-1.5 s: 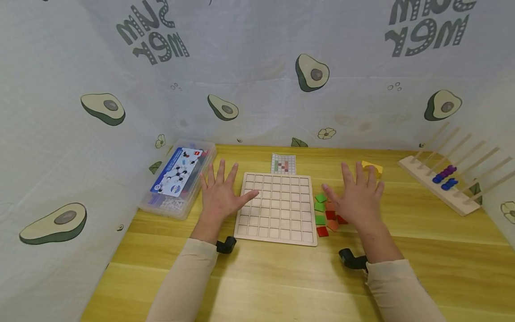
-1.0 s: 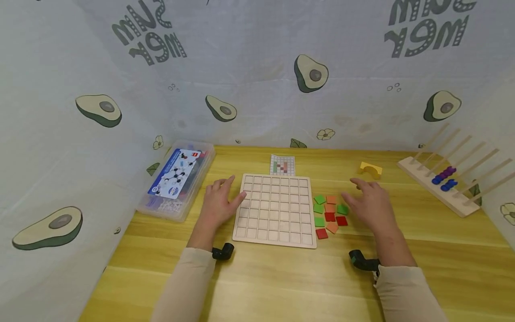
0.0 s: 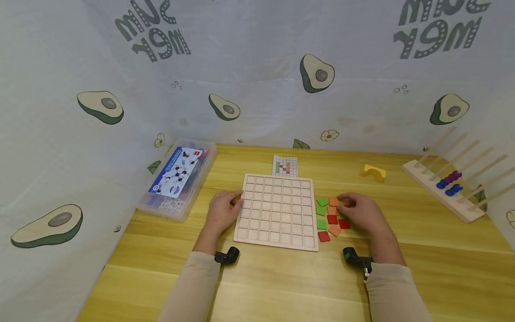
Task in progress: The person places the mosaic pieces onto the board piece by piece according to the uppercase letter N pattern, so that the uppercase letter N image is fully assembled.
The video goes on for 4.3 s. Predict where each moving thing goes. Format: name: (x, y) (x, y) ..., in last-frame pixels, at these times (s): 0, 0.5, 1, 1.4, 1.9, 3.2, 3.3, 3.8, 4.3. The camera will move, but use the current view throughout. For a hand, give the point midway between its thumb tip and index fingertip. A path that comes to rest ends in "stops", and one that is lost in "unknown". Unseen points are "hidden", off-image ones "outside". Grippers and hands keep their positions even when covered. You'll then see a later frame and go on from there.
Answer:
orange square tile: (333, 201) (333, 202) (336, 202) (328, 197) (307, 200) (287, 199) stops
right hand: (348, 204) (347, 205) (350, 206) (341, 200) (319, 203) (299, 202) (299, 201) (301, 199) (327, 207)

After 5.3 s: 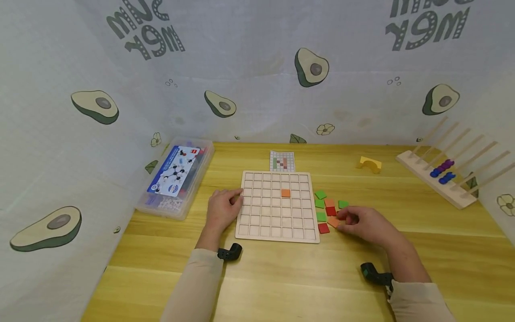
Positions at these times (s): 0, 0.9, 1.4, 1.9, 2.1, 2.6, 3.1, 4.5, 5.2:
orange square tile: (334, 222) (334, 221) (327, 217) (298, 210) (292, 204) (285, 203) stops
right hand: (347, 225) (345, 226) (339, 220) (311, 213) (304, 207) (297, 205) (298, 204) (343, 201) (343, 205)

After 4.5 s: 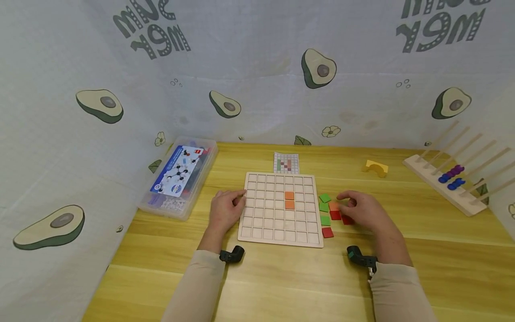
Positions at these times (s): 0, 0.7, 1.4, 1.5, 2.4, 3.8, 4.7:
orange square tile: (334, 207) (335, 206) (334, 206) (334, 206) (332, 203) (290, 214) (290, 215)
right hand: (348, 205) (348, 209) (346, 209) (346, 209) (344, 207) (302, 217) (335, 219)

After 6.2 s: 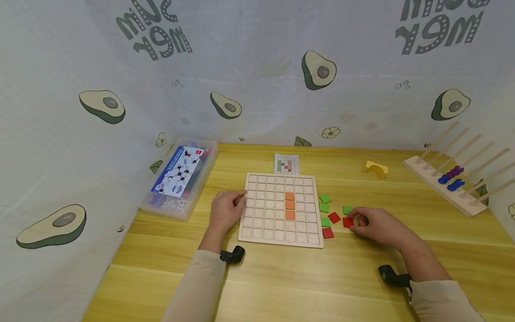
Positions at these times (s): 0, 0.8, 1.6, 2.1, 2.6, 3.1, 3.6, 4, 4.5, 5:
red square tile: (348, 222) (329, 221) (301, 230) (290, 226) stops
right hand: (360, 226) (341, 226) (313, 235) (302, 230) (302, 227) (310, 226) (330, 227) (341, 233) (343, 237) (342, 237)

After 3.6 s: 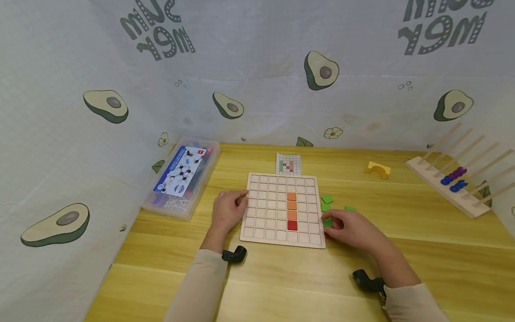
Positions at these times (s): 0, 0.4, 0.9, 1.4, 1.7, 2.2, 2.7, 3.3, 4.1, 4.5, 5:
red square tile: (329, 233) (329, 233) (329, 233) (330, 233) (330, 233) (330, 233) (330, 233) (319, 226) (289, 219) (283, 214) (281, 214)
right hand: (332, 228) (343, 233) (345, 237) (344, 238) (343, 237) (343, 237) (344, 239) (333, 232) (302, 225) (295, 219) (295, 217)

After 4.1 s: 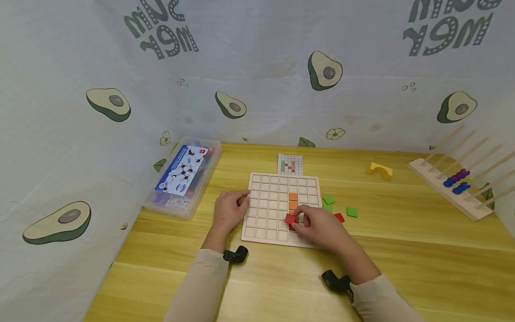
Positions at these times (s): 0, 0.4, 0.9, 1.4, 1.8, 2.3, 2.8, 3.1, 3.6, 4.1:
right hand: (304, 225) (297, 219) (297, 217) (298, 217) (314, 215) (337, 220) (349, 219) (348, 221) (351, 224) (345, 225)

